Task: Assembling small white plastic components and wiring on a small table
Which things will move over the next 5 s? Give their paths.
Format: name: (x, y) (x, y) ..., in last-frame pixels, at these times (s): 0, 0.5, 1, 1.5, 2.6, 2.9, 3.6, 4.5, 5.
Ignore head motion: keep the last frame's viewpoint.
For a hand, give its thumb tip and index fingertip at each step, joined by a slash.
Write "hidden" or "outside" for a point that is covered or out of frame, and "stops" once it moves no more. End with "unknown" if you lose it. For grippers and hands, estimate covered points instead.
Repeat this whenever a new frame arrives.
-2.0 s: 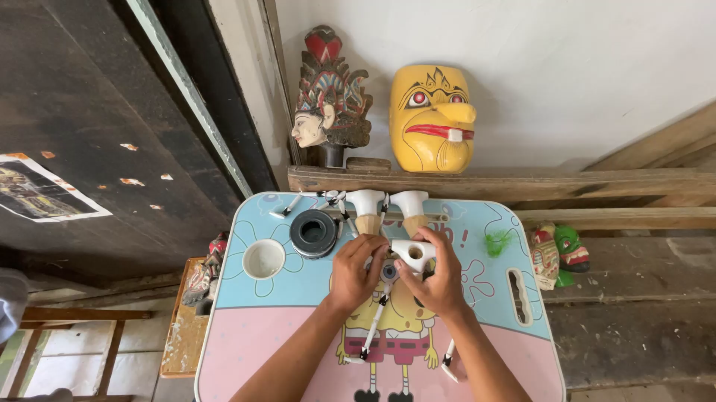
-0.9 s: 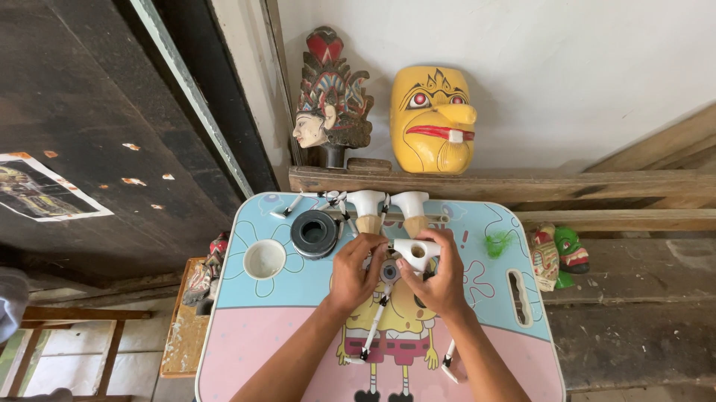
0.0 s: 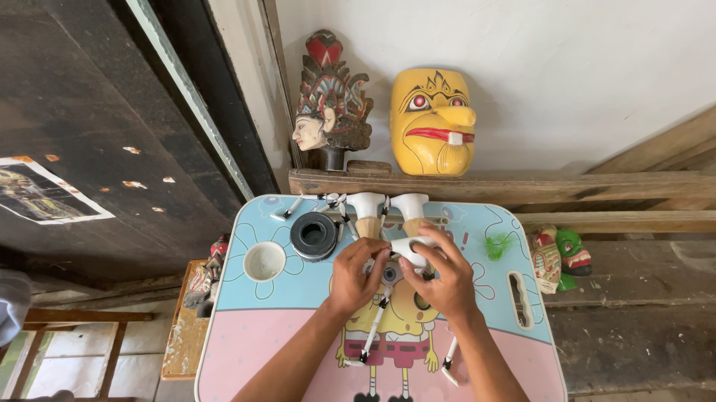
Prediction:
right hand: (402, 259)/(412, 253) (401, 259)/(412, 249) (403, 258)/(414, 246) (415, 253)/(414, 246) (425, 252)/(418, 238) (428, 245)/(420, 243) (422, 241)/(419, 239) stops

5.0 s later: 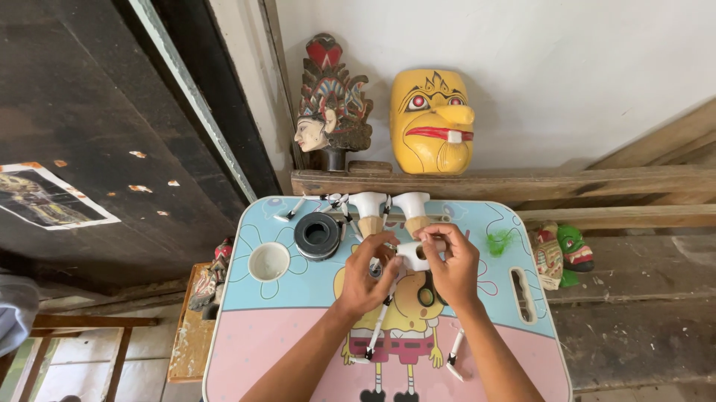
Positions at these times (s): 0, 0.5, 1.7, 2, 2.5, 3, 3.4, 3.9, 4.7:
left hand: (399, 256)/(397, 239) (402, 255)/(402, 253) (388, 246)/(388, 250) (388, 244)/(388, 249) (399, 253)/(396, 256) (393, 251)/(395, 254) (392, 249)/(394, 252) (400, 251)/(398, 257) (401, 254)/(402, 261)
right hand: (425, 237)/(425, 234) (426, 235)/(425, 233) (431, 236)/(425, 232) (432, 235)/(425, 233) (431, 237)/(422, 235) (439, 232)/(423, 226) (425, 247)/(422, 239) (423, 243)/(416, 238) (430, 245)/(427, 238)

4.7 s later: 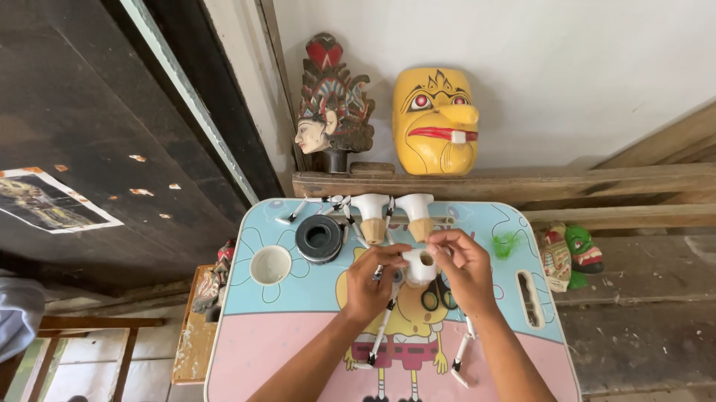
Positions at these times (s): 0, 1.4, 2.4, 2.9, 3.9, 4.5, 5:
left hand: (403, 258)/(403, 265) (388, 246)/(388, 249) (392, 248)/(390, 251) (391, 246)/(389, 250) (394, 250)/(392, 254) (411, 268)/(410, 276) (415, 271)/(414, 279)
right hand: (433, 249)/(429, 242) (450, 266)/(451, 259) (451, 247)/(447, 238) (441, 260)/(440, 242) (434, 260)/(439, 230) (439, 263)/(436, 244) (444, 258)/(438, 243)

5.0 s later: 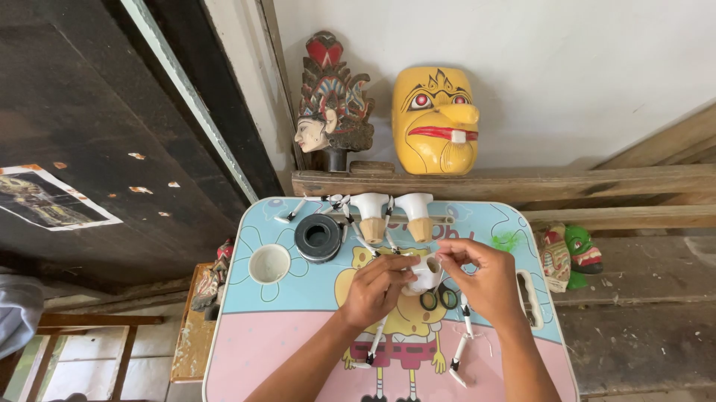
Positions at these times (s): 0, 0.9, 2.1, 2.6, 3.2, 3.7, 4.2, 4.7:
white puppet torso with wooden base: (423, 275) (407, 279) (401, 276) (400, 273) (399, 277) (402, 279) (405, 277) (399, 280)
left hand: (413, 272)/(412, 279) (398, 250)/(397, 254) (388, 244)/(386, 248) (394, 247)/(392, 247) (399, 249)/(396, 248) (390, 242)/(390, 244) stops
right hand: (442, 258)/(436, 243) (433, 246)/(430, 238) (415, 249)/(407, 246) (418, 250)/(414, 246) (412, 251)/(406, 249) (415, 257)/(409, 254) (424, 245)/(423, 242) (409, 251)/(409, 249)

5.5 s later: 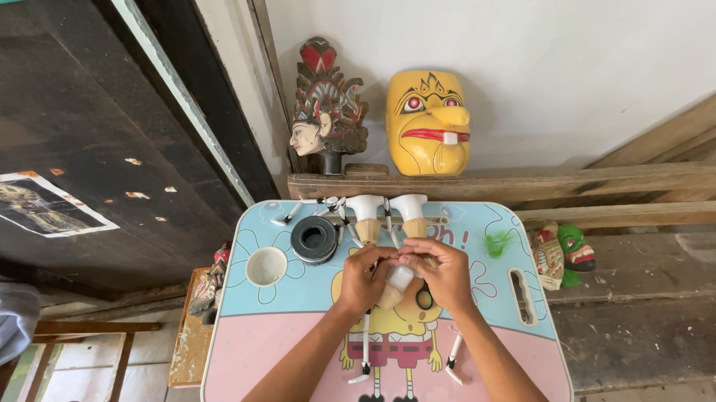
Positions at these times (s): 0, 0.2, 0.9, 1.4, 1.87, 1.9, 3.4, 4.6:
left hand: (402, 258)/(401, 257) (400, 258)/(399, 258) (402, 258)/(406, 242) (403, 257)/(408, 254) (386, 247)/(390, 246) (385, 246)/(388, 246) (394, 251)/(395, 250) (396, 252)/(400, 245)

